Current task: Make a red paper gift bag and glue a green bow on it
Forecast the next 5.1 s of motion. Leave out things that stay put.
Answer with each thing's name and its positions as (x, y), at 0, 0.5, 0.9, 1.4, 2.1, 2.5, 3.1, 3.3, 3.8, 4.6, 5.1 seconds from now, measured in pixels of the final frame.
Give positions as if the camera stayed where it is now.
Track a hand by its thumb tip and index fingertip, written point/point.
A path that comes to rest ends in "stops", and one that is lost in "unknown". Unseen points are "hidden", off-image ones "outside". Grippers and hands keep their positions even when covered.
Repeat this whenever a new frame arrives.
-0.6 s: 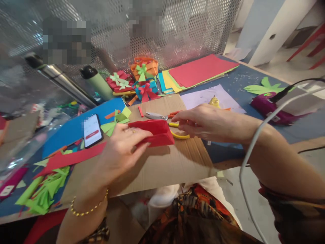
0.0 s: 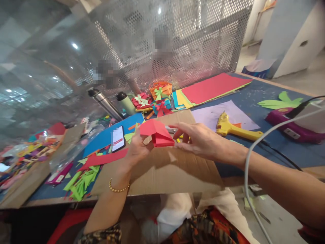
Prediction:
folded red paper bag: (157, 133) (162, 129) (165, 130) (171, 127) (165, 128) (165, 129) (165, 130) (165, 132) (160, 125) (162, 135) (168, 139)
left hand: (157, 138)/(158, 132) (163, 138)/(163, 132) (163, 130)/(168, 129) (167, 128)/(171, 127) (158, 135)/(162, 132) (159, 135)/(162, 131) (156, 135)/(159, 133) (155, 134)/(158, 134) (148, 126)/(151, 126) (153, 135)/(156, 137) (166, 140)/(168, 142)
right hand: (173, 144)/(164, 129) (172, 135)/(167, 129) (173, 130)/(172, 120) (175, 133)/(176, 133) (173, 136)/(174, 137) (173, 138)/(175, 139) (175, 136)/(177, 137) (175, 137)/(176, 138) (179, 121)/(176, 123) (177, 135)/(178, 136) (166, 146)/(169, 141)

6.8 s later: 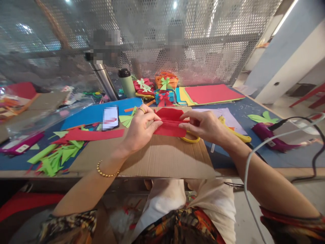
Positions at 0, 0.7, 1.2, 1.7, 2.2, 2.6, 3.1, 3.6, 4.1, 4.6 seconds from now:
left hand: (159, 120)/(160, 124) (159, 121)/(158, 126) (168, 124)/(168, 120) (168, 127)/(167, 129) (167, 126)/(167, 131) (164, 126)/(164, 130) (165, 128)/(165, 132) (165, 129)/(165, 134) (163, 126)/(161, 131) (166, 118)/(169, 116)
right hand: (178, 124)/(179, 122) (178, 128)/(187, 133) (178, 129)/(185, 133) (176, 131)/(178, 133) (175, 131)/(181, 133) (185, 111)/(182, 120) (178, 132)/(172, 131) (178, 133)/(186, 137) (184, 113)/(179, 121) (178, 127)/(176, 129)

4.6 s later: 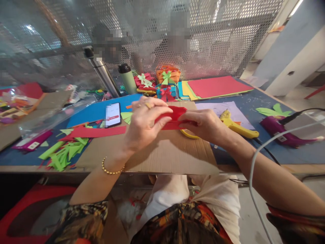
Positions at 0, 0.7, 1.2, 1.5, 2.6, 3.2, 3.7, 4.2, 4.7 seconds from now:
folded red paper bag: (173, 117) (167, 131) (169, 125) (168, 122) (162, 140) (156, 135) (151, 118) stops
long red paper strip: (95, 132) (95, 132) (95, 132) (95, 132) (95, 132) (95, 132) (93, 136) (105, 135) (116, 149)
left hand: (168, 114)/(171, 112) (156, 130)/(165, 126) (166, 122)/(170, 116) (164, 122)/(167, 114) (156, 137)/(159, 123) (153, 129)/(156, 117) (114, 132)/(121, 129) (103, 137)/(109, 136) (124, 159)/(123, 148)
right hand: (180, 123)/(178, 125) (176, 129)/(176, 120) (174, 125)/(174, 119) (174, 123)/(173, 119) (175, 121)/(178, 126) (175, 123)/(178, 126) (175, 125)/(179, 127) unknown

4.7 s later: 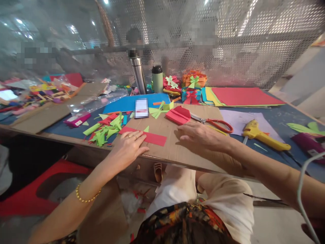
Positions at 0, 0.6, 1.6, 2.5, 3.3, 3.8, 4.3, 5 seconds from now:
long red paper strip: (144, 136) (169, 144) (188, 157) (185, 154) (188, 154) (187, 153) (190, 153) (190, 154)
left hand: (148, 146)/(147, 138) (178, 140)/(179, 131) (172, 158)/(177, 157) (174, 154)/(173, 159) (171, 150)/(168, 158) (168, 150)/(167, 156) (171, 151)/(166, 156) (174, 151)/(166, 156)
right hand: (180, 137)/(181, 137) (179, 166)/(174, 148) (211, 169)/(202, 168) (194, 162)/(191, 162) (204, 161)/(203, 164) (205, 156)/(210, 162) (210, 158)/(212, 162) (212, 158)/(214, 164)

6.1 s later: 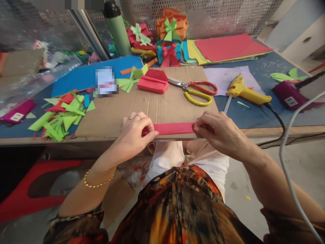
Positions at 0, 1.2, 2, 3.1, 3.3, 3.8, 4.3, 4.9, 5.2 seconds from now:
left hand: (154, 130)/(149, 135) (157, 127)/(162, 131) (164, 136)/(173, 129) (147, 135)/(151, 129) (142, 130)/(144, 134) (140, 128)/(138, 134) (141, 127)/(142, 127) (141, 143)/(146, 131) (153, 142)/(161, 129)
right hand: (196, 126)/(199, 134) (188, 144)/(182, 132) (201, 140)/(201, 131) (169, 146)/(162, 133) (169, 145)/(163, 132) (170, 146)/(163, 133) (172, 144)/(163, 133) (175, 144)/(163, 133) (174, 141)/(163, 132)

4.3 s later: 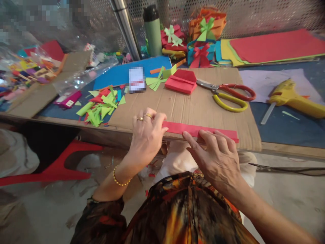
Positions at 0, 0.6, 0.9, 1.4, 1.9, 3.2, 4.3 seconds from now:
long red paper strip: (193, 131) (196, 131) (195, 131) (196, 128) (196, 122) stops
left hand: (164, 124)/(164, 124) (162, 139)/(169, 128) (173, 140)/(184, 128) (196, 155)/(184, 128) (194, 150)/(193, 122) (176, 123)/(178, 127) (177, 116)/(177, 122)
right hand: (192, 146)/(185, 133) (195, 146)/(185, 133) (195, 143)/(185, 132) (191, 152)/(194, 131) (196, 149)/(198, 127) (224, 129)/(221, 135) (220, 119)/(218, 124)

